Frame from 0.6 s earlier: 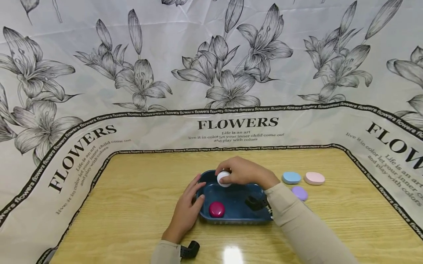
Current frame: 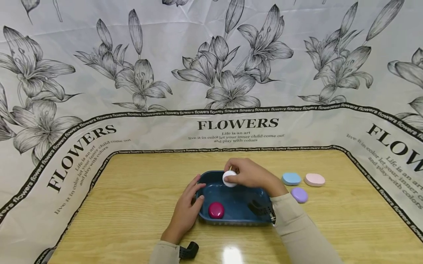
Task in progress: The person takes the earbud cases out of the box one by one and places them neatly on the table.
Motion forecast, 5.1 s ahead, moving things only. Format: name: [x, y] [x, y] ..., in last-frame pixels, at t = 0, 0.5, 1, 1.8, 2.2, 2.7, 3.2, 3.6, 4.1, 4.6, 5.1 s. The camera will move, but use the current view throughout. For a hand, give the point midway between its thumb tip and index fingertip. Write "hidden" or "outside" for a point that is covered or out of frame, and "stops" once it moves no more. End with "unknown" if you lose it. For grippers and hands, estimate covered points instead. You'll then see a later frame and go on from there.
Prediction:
white round earbud case: [230, 178] [233, 179] [240, 182] [251, 186] [265, 182] [288, 180] [310, 184] [321, 190] [327, 194] [328, 194] [330, 196]
right hand: [231, 176] [235, 176] [241, 179] [255, 180] [270, 177] [291, 173] [315, 174] [326, 183] [332, 187] [334, 189] [338, 191]

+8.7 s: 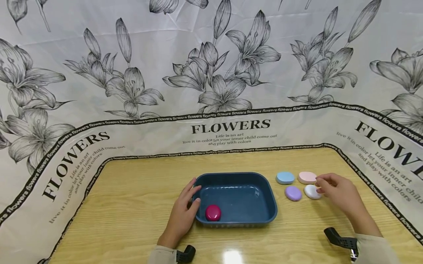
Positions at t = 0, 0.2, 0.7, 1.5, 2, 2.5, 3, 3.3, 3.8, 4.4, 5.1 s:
right hand: [322, 179] [319, 178] [306, 179] [278, 185] [272, 187] [266, 189] [253, 188] [248, 189] [240, 192] [232, 201] [222, 207]

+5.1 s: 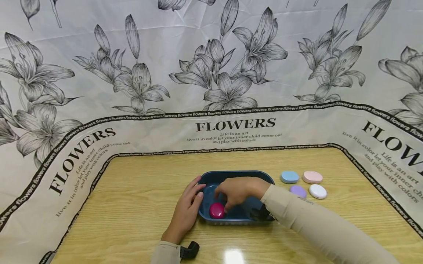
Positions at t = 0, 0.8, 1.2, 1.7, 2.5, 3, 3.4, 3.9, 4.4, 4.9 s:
magenta round earbud case: [217, 210] [217, 210] [216, 211] [219, 211] [223, 210] [224, 202] [225, 196] [228, 190] [236, 185] [240, 181]
right hand: [226, 205] [220, 210] [221, 213] [224, 211] [226, 206] [226, 199] [227, 194] [232, 187] [239, 182] [242, 178]

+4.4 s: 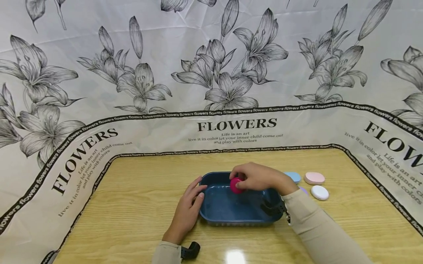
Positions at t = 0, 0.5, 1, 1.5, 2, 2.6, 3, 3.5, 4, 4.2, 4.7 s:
magenta round earbud case: [237, 186] [241, 181] [247, 182] [257, 181] [278, 184] [303, 185] [307, 188] [311, 200] [310, 207] stops
right hand: [240, 182] [243, 178] [251, 177] [261, 177] [285, 180] [310, 179] [311, 183] [313, 195] [312, 203] stops

